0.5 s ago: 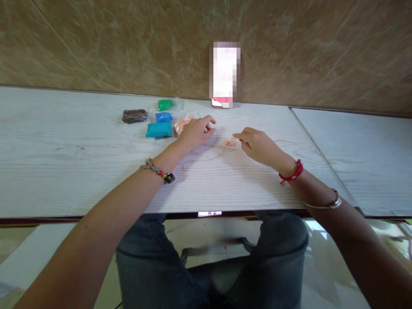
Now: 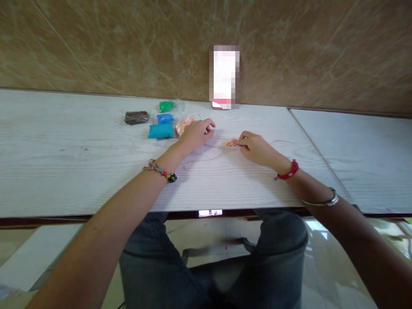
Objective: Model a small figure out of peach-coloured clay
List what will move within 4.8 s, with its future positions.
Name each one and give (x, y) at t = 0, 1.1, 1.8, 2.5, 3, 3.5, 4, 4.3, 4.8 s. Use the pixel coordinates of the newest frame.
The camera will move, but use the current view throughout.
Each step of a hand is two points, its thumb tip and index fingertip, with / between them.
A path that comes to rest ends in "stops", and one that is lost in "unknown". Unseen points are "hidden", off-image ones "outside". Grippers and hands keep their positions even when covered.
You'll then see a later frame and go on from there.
peach clay piece being shaped: (234, 142) (232, 143) (234, 142) (235, 133) (233, 134) (231, 133) (233, 135) (233, 134) (236, 130)
left hand: (212, 131)/(214, 128) (213, 132)/(215, 132) (214, 132)/(216, 133) (233, 135)/(230, 136) (233, 136)/(229, 141) (230, 131)/(228, 139) (232, 137)/(231, 139) (232, 135)/(229, 138) (233, 132)/(234, 136)
right hand: (241, 144)/(229, 144) (236, 147)/(229, 147) (233, 143)/(229, 140) (233, 132)/(237, 134) (231, 135)/(233, 135) (235, 136)/(229, 137) (233, 137)/(234, 140) (233, 138)/(232, 137) (238, 130)/(237, 134)

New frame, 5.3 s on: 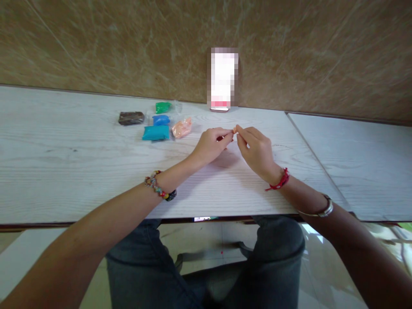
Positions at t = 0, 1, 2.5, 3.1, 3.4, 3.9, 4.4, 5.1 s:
peach clay piece being shaped: (234, 130) (233, 137) (232, 141) (233, 139) (233, 139) (232, 140) (231, 139) (233, 137)
right hand: (240, 136)/(231, 129) (233, 138)/(232, 138) (233, 142)/(234, 142) (232, 142)/(232, 138) (231, 140)/(233, 140) stops

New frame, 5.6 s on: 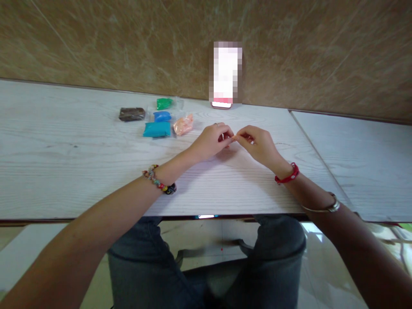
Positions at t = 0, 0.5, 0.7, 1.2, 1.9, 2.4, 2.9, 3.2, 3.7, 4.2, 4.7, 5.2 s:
peach clay piece being shaped: (234, 138) (234, 137) (235, 138) (234, 139) (234, 139) (232, 138) (234, 136) (229, 146) (230, 154) stops
left hand: (236, 140)/(232, 142) (230, 139)/(232, 141) (228, 137)/(230, 138) (230, 139)/(230, 141) (229, 140)/(230, 141) (231, 138)/(229, 140) (235, 137)/(232, 141) (225, 133)/(223, 140) (225, 151)/(227, 149) (225, 154)/(228, 155) stops
right hand: (235, 137)/(235, 141) (234, 139)/(235, 140) (234, 139)/(236, 142) (232, 144)/(233, 142) (233, 143)/(233, 142) (233, 142)/(234, 139) (234, 140)/(233, 139) (230, 149)/(230, 150) (229, 155)/(228, 157) stops

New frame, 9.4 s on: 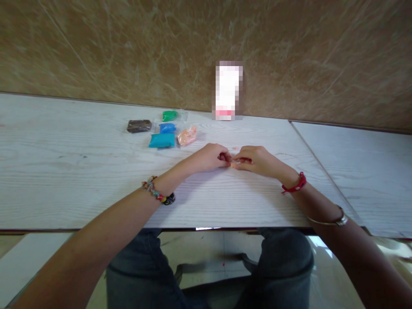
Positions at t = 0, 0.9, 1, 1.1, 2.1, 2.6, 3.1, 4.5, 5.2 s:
left hand: (227, 165)/(230, 164) (228, 158)/(228, 159) (227, 156)/(228, 158) (227, 154)/(227, 156) (225, 151)/(225, 152) (227, 153)/(227, 150) (228, 154)/(228, 152) (229, 156)/(227, 158) (229, 156)/(229, 158)
right hand: (233, 166)/(234, 165) (237, 159)/(233, 161) (237, 160)/(234, 163) (238, 162)/(235, 164) (244, 157)/(234, 159) (242, 160)/(232, 159) (244, 160)/(233, 160) (235, 160)/(239, 166) (234, 160)/(237, 166)

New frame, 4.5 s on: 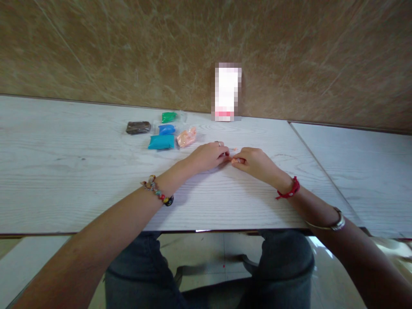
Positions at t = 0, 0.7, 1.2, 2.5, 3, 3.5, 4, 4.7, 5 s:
right hand: (235, 161)/(239, 167) (233, 161)/(237, 167) (234, 161)/(237, 166) (236, 162)/(237, 163) (237, 162)/(239, 162) (235, 163)/(237, 163) (235, 162)/(238, 167) (235, 173)/(234, 169) (237, 173)/(236, 168)

